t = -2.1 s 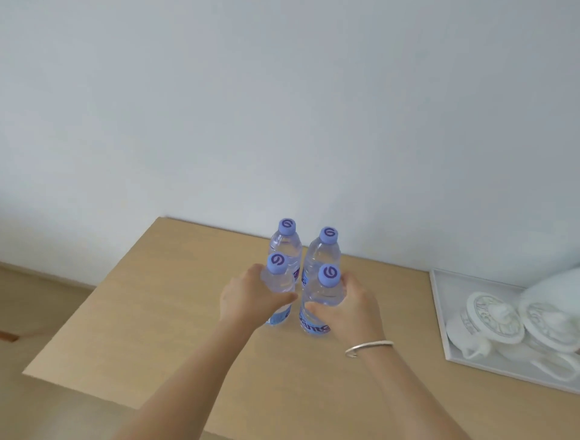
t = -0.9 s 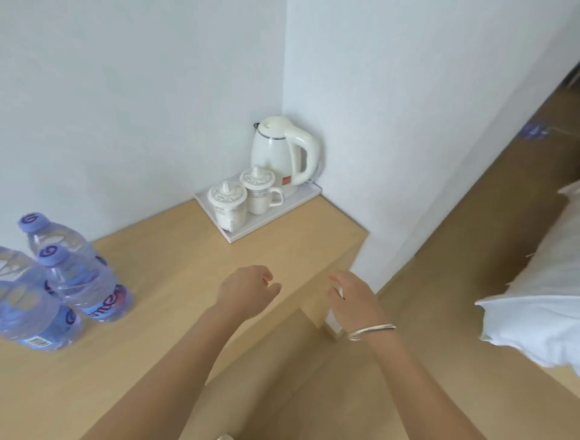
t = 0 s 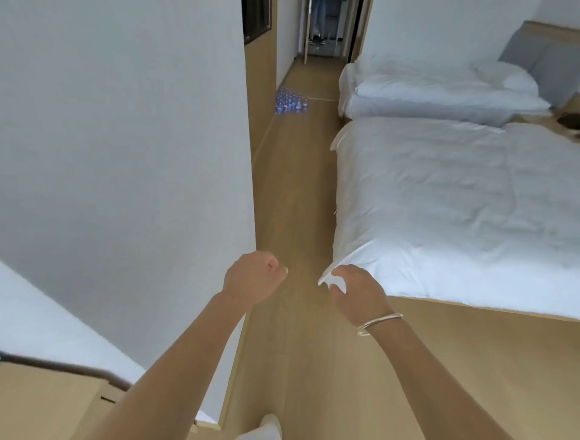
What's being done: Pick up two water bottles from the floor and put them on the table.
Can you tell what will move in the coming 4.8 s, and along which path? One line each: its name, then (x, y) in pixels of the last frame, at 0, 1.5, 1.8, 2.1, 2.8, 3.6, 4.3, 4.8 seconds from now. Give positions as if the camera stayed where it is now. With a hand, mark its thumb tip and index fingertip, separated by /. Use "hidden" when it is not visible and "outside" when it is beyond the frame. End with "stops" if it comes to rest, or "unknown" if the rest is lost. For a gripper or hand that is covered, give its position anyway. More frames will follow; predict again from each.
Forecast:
left hand: (282, 263)/(277, 264) (314, 107)/(308, 110) (310, 93)/(307, 96) (312, 89)/(308, 90) (319, 72)/(315, 74) (311, 55)/(308, 56) (311, 47)/(308, 49) (306, 44)/(304, 44)
right hand: (333, 279)/(332, 270) (335, 114)/(335, 113) (328, 98)/(328, 99) (330, 90)/(330, 91) (337, 72)/(336, 73) (325, 57)/(325, 57) (323, 48)/(322, 49) (316, 45)/(315, 47)

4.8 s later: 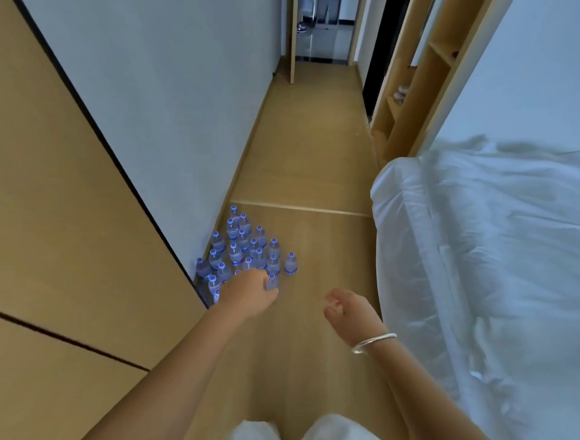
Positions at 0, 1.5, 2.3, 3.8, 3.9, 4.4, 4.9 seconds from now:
clear water bottle with purple cap: (271, 282) (272, 284) (266, 258) hidden hidden hidden hidden
clear water bottle with purple cap: (291, 264) (291, 264) (278, 244) hidden hidden hidden hidden
left hand: (272, 285)/(261, 290) (279, 284)/(266, 278) (274, 254)/(259, 252) unknown
right hand: (327, 304)/(323, 294) (289, 269)/(297, 258) (277, 247)/(278, 241) unknown

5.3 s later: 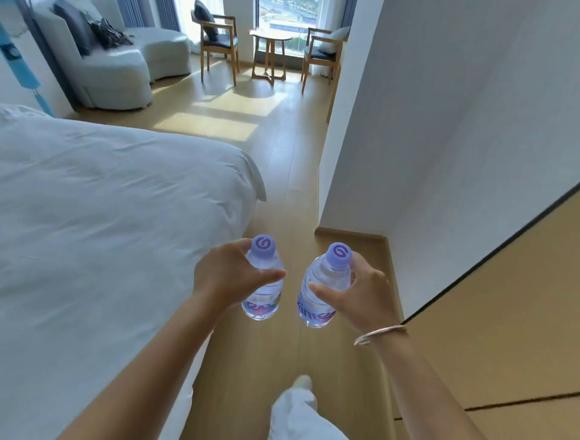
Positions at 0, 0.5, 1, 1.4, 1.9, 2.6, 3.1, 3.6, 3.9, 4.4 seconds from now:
clear water bottle with purple cap: (262, 279) (299, 134) (287, 90) (279, 57) (290, 39) (301, 21) (316, 17) (347, 17) (362, 22) (385, 29)
clear water bottle with purple cap: (324, 286) (327, 151) (311, 100) (300, 65) (306, 45) (313, 25) (325, 21) (353, 20) (368, 26) (387, 32)
left hand: (283, 269)/(268, 263) (306, 146)/(293, 143) (295, 100)/(285, 99) (286, 69)/(279, 68) (296, 48)/(290, 51) (309, 26)/(305, 27) (323, 24)/(320, 27) (355, 27)/(353, 28) (369, 34)/(367, 35) (391, 42)/(389, 42)
right hand: (310, 285)/(328, 260) (316, 157)/(325, 147) (303, 107)/(311, 101) (295, 73)/(303, 69) (302, 50)/(308, 49) (312, 32)/(317, 31) (327, 28)/(333, 28) (356, 30)/(360, 29) (370, 35)/(375, 37) (391, 42)/(394, 45)

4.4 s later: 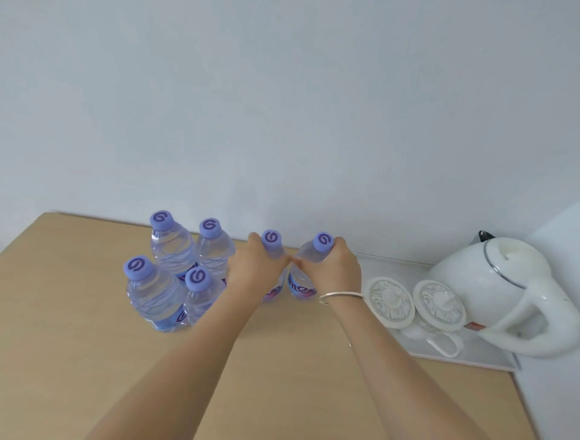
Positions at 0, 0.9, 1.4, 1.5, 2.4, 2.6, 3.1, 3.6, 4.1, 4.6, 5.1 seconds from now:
clear water bottle with purple cap: (273, 266) (291, 293) hidden hidden hidden hidden hidden hidden hidden hidden hidden
clear water bottle with purple cap: (310, 266) (330, 288) hidden hidden hidden hidden hidden hidden hidden hidden hidden
left hand: (294, 250)/(262, 250) outside outside outside outside outside unknown
right hand: (291, 252)/(323, 250) outside outside outside unknown

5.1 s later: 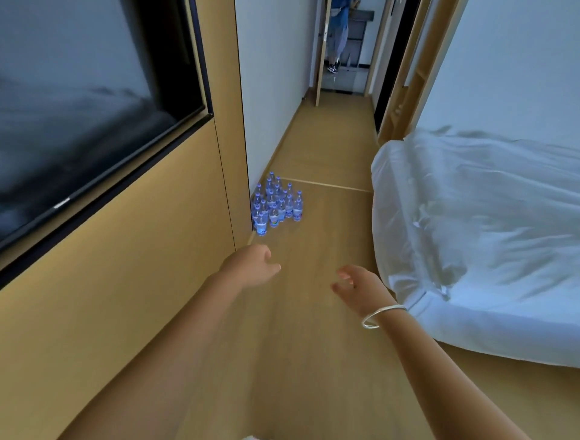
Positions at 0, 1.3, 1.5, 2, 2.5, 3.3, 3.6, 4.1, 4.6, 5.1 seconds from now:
clear water bottle with purple cap: hidden (289, 203) (289, 203) (289, 203) (289, 203) (290, 194) (282, 162) (269, 131) (290, 151) (335, 196)
clear water bottle with purple cap: (297, 211) (297, 211) (297, 211) (297, 211) (297, 211) (301, 198) (295, 171) (275, 129) (268, 141) (289, 193)
left hand: (277, 261)/(268, 257) (300, 152)/(295, 153) (296, 149)/(292, 150) (292, 174)/(289, 175) (290, 201)/(285, 200) (293, 194)/(289, 195) (287, 162)/(281, 162) (272, 127)/(264, 132) (289, 143)/(282, 155) (328, 178)/(332, 205)
right hand: (332, 280)/(335, 270) (324, 146)/(324, 149) (319, 144)/(318, 146) (309, 174)/(310, 176) (300, 205)/(304, 205) (297, 195)/(300, 194) (292, 169)/(293, 167) (276, 131)/(271, 120) (275, 139)/(267, 132) (301, 178)/(286, 185)

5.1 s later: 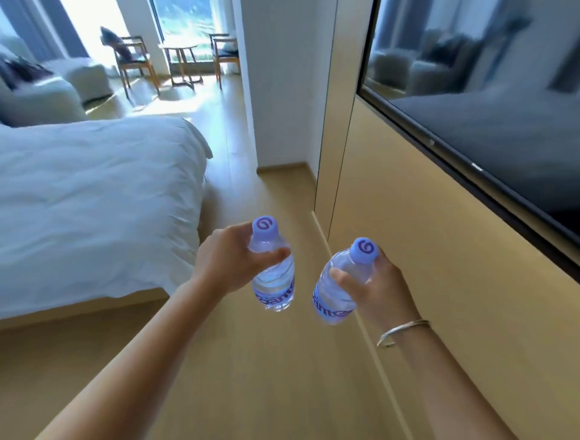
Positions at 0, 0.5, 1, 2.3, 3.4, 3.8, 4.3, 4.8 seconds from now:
clear water bottle with purple cap: (271, 265) (252, 169) (241, 131) (231, 71) (200, 49) (200, 40) (202, 37) (207, 35)
clear water bottle with purple cap: (343, 282) (303, 174) (280, 122) (248, 75) (213, 53) (212, 46) (210, 39) (215, 37)
left hand: (286, 249)/(270, 247) (263, 148)/(254, 152) (247, 112)/(239, 115) (235, 62)/(232, 67) (203, 44)/(202, 47) (203, 35)/(201, 39) (205, 34)/(202, 34) (210, 32)/(207, 33)
right hand: (334, 273)/(345, 259) (293, 160)/(302, 159) (270, 109)/(278, 108) (242, 67)/(247, 68) (208, 48)/(213, 47) (207, 40)/(212, 42) (207, 35)/(211, 34) (212, 32)/(216, 33)

